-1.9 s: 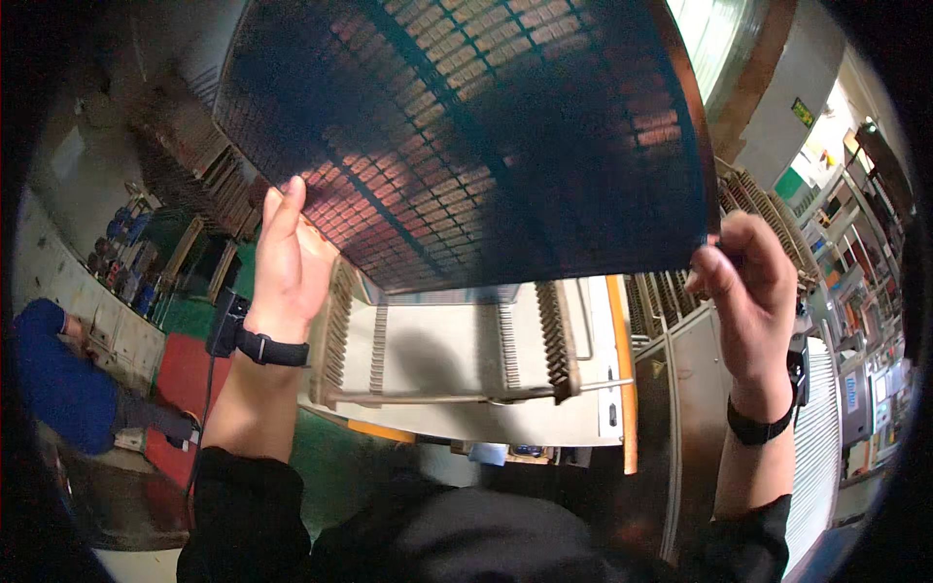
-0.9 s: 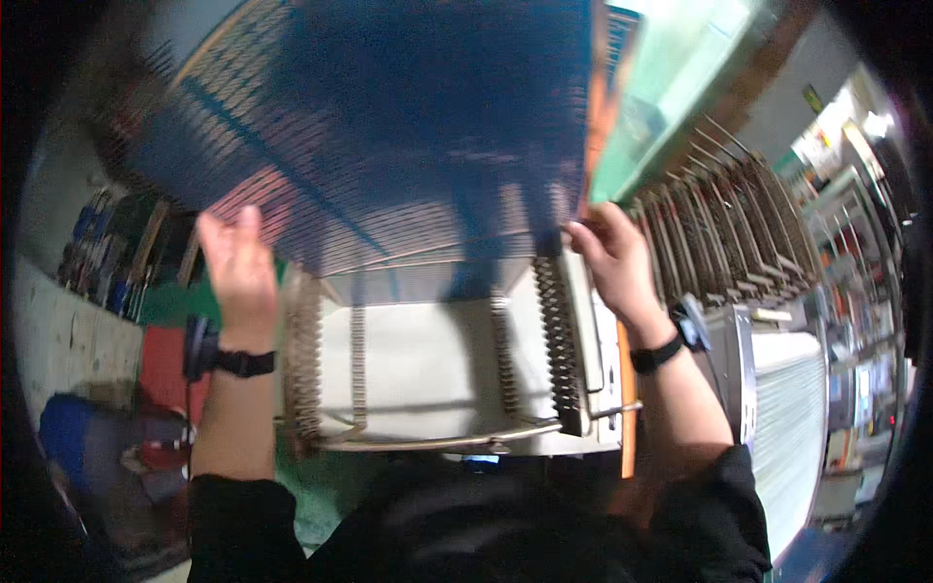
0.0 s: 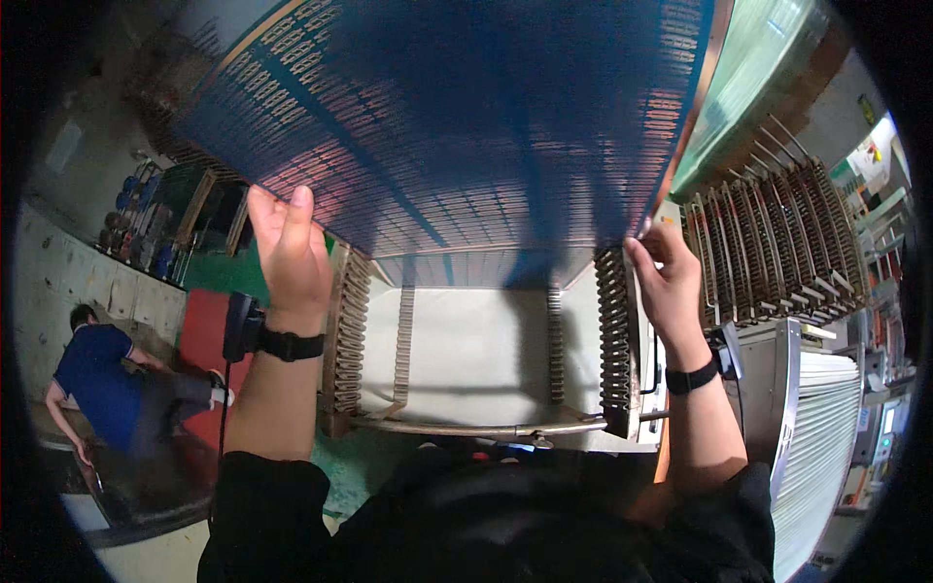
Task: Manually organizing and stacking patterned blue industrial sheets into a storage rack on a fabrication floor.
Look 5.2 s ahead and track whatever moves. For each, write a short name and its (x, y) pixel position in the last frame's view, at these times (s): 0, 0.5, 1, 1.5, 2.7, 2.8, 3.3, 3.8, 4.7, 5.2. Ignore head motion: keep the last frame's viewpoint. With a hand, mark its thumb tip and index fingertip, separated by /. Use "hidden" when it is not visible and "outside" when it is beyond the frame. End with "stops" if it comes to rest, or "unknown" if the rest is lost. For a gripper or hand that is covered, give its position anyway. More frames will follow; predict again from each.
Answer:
blue patterned sheet: (466, 131) (477, 154) (483, 244) stops
left hand: (290, 183)/(288, 168) (306, 193)/(301, 191) (290, 232)/(285, 189) (501, 460)/(509, 413) (479, 440)/(492, 410) (480, 446)/(497, 422) (463, 432)/(473, 416) (461, 446)/(469, 432) (483, 443)/(477, 416) (508, 446)/(497, 416)
right hand: (627, 240)/(634, 232) (640, 247)/(641, 246) (654, 276)/(659, 258) (606, 448)/(627, 420) (585, 436)/(600, 427) (589, 435)/(599, 426) (587, 428)/(587, 417) (586, 429)/(585, 422) (555, 283)/(556, 255) (553, 283)/(554, 273)

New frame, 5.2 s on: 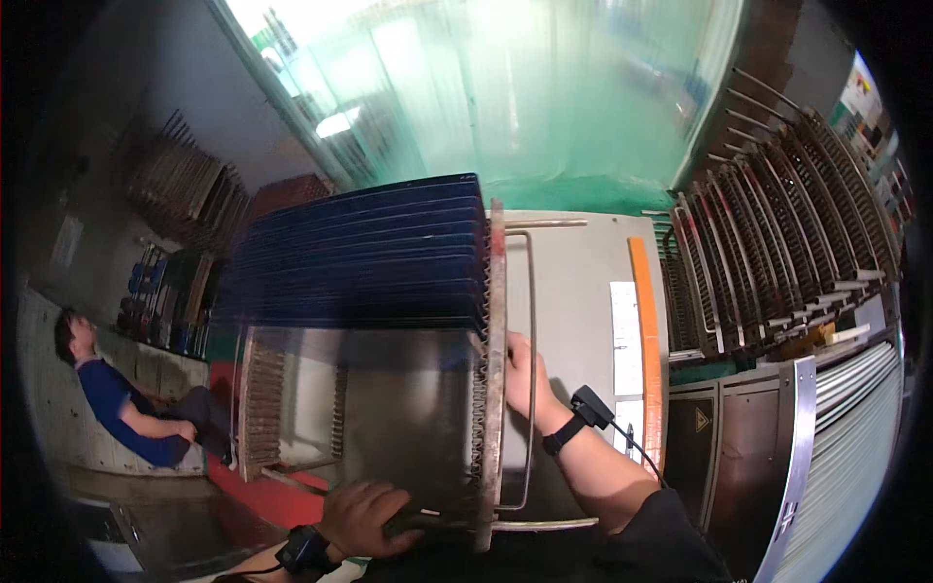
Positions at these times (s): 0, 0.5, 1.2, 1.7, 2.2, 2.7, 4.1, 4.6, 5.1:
left hand: (416, 529)/(402, 500) (421, 522)/(421, 489) (244, 458)/(232, 426) (321, 410)/(319, 387) (330, 404)/(326, 372) (354, 387)/(344, 344) unknown
right hand: (490, 348)/(496, 335) (549, 355)/(542, 331) (387, 524)/(392, 488) (552, 483)/(571, 480) (556, 497)/(568, 514) (560, 498)/(564, 518) (361, 380)/(379, 376) (325, 422)/(340, 409) (319, 430)/(334, 417)

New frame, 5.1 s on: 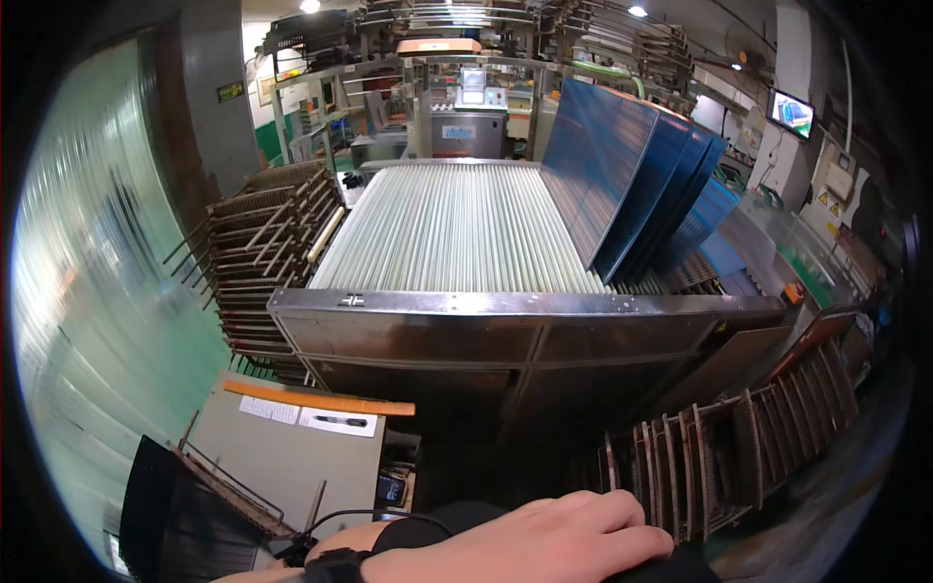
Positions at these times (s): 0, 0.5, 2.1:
left hand: outside/(659, 557) outside/(658, 554) outside

